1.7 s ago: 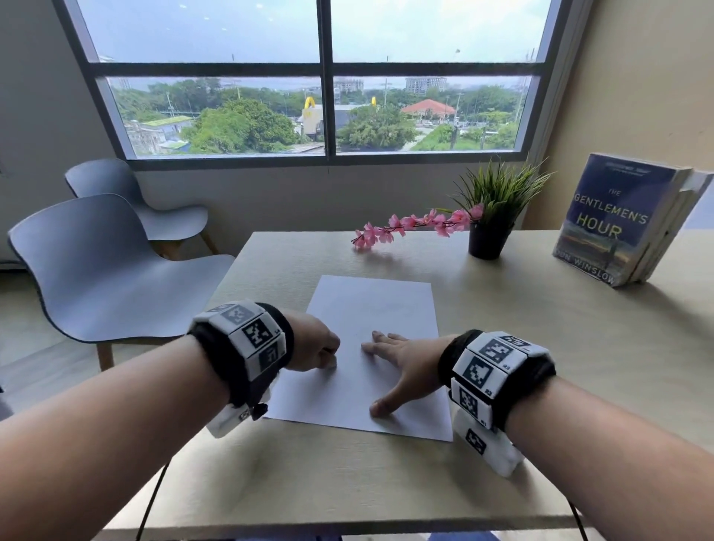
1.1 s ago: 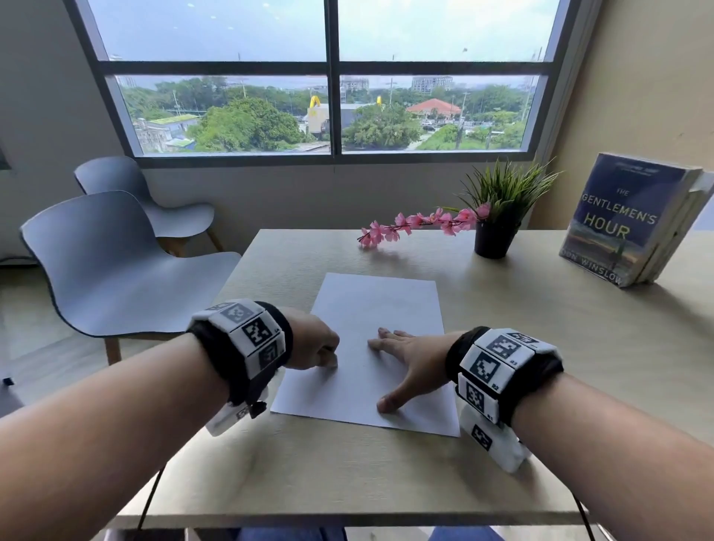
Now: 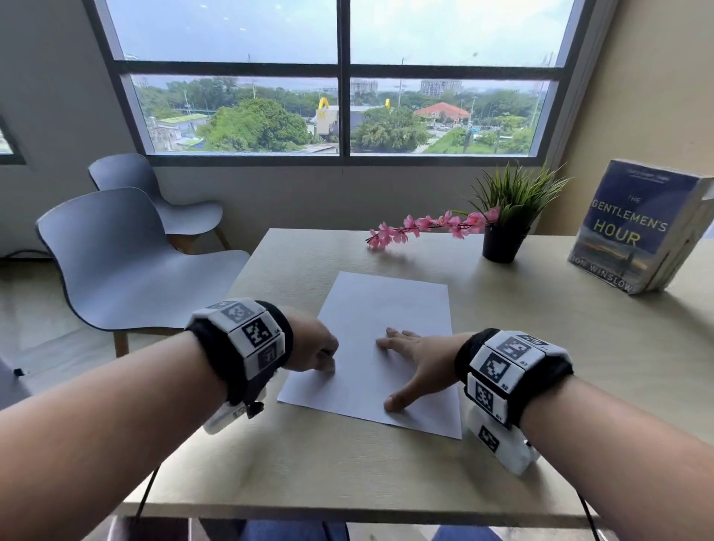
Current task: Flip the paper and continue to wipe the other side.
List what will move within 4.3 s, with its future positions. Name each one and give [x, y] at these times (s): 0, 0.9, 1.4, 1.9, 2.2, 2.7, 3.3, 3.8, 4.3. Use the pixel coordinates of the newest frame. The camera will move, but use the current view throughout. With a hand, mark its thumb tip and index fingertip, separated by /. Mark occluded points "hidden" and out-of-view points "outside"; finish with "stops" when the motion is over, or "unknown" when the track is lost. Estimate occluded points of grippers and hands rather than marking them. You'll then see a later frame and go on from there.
small eraser: [329, 367] [347, 380] [338, 366] [330, 361] [331, 367] [332, 392] [316, 367] [361, 357] [406, 346]
left hand: [338, 361]/[321, 356] [351, 367]/[337, 363] [346, 360]/[330, 354] [337, 353]/[322, 349] [340, 360]/[324, 354] [339, 382]/[321, 377] [323, 359]/[306, 356] [341, 341]/[327, 342] [357, 316]/[349, 312]
right hand: [384, 406]/[377, 335] [356, 413]/[356, 336] [354, 410]/[355, 334] [356, 411]/[356, 335] [355, 411]/[356, 335] [357, 412]/[355, 335] [355, 411]/[355, 334] [351, 393]/[353, 331] [402, 346]/[412, 339]

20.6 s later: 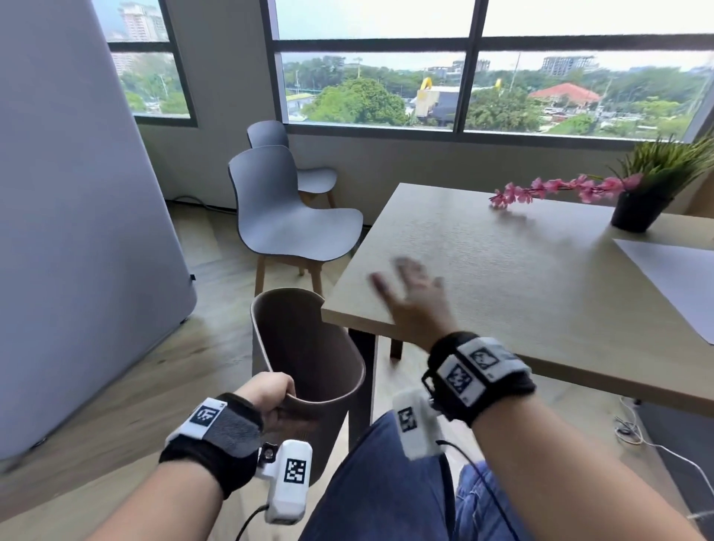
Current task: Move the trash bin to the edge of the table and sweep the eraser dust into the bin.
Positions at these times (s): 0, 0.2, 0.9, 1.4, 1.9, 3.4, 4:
right hand: [372, 277]/[395, 259] [426, 290]/[475, 287] [350, 305]/[382, 289] [374, 298]/[411, 286] [351, 289]/[392, 280] [376, 296]/[412, 283] [297, 340]/[313, 315]

